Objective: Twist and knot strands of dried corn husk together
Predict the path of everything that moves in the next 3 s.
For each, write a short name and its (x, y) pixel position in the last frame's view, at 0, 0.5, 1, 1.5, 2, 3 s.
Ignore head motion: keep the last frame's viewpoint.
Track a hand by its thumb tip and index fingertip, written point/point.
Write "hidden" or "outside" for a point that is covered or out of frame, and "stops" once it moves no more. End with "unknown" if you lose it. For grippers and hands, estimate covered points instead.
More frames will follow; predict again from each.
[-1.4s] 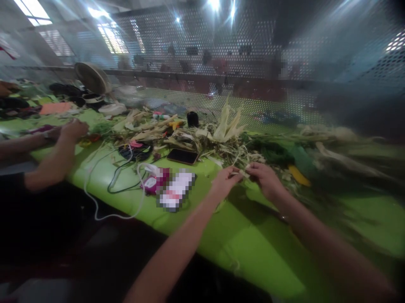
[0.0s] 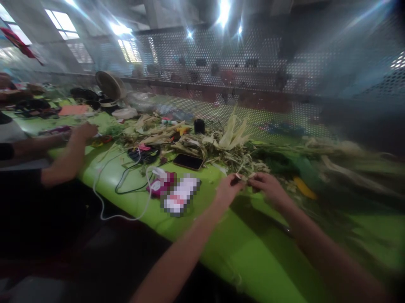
dried corn husk strands: (244, 181) (244, 178) (245, 180) (247, 184) (248, 188) (248, 188)
left hand: (246, 183)/(244, 181) (246, 181)/(242, 182) (247, 182)/(243, 180) (247, 185)/(243, 185) (248, 192)/(244, 189) (249, 193)/(245, 192)
right hand: (249, 182)/(251, 184) (251, 179)/(248, 172) (250, 185)/(247, 176) (255, 186)/(251, 183) (251, 191)/(251, 188) (256, 183)/(257, 183)

